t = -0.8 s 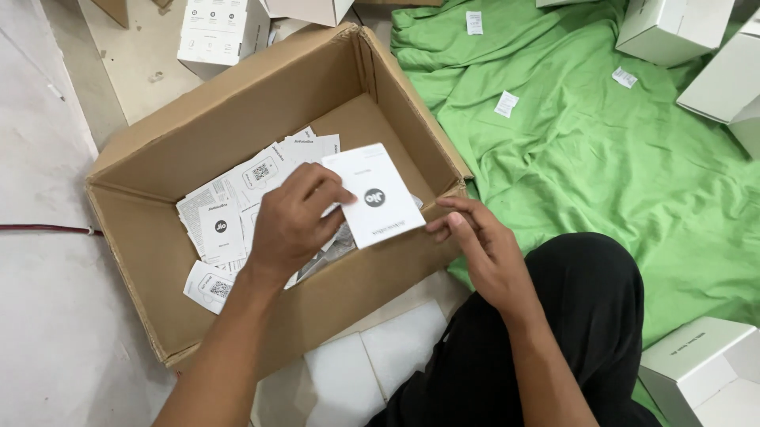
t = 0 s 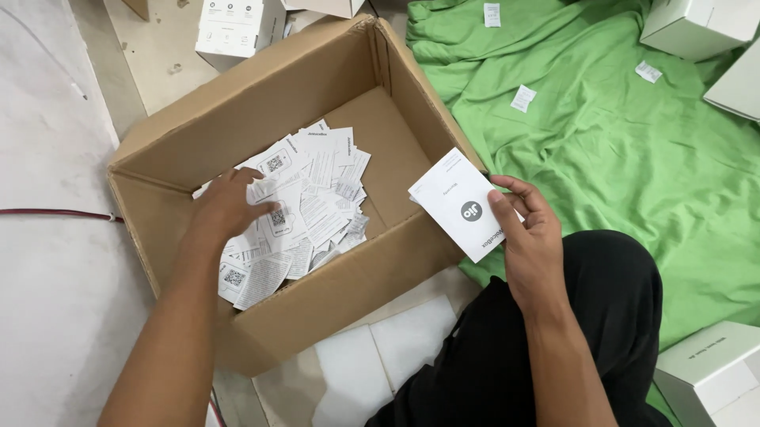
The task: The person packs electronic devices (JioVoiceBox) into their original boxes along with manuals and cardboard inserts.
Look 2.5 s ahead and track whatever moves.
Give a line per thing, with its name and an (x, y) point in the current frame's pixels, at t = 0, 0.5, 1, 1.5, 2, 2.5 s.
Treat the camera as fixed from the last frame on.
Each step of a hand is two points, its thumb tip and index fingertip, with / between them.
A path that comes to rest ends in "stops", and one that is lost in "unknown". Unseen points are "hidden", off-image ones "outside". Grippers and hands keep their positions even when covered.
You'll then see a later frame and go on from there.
stack of white Jio manuals: (464, 205) (463, 209) (462, 210) (466, 230) (462, 229) (501, 290)
white fold-out instruction leaflet: hidden (245, 204) (292, 171) (432, 173) (416, 107) (523, 242)
left hand: (279, 212)/(259, 176) (297, 236)/(285, 200) (259, 164)/(256, 159) (415, 183)/(421, 168) (289, 121)/(306, 126) (461, 256)/(482, 235)
right hand: (495, 197)/(491, 182) (488, 200)/(488, 185) (487, 201)/(486, 186) (492, 221)/(488, 203) (480, 216)/(479, 198) (536, 269)/(525, 243)

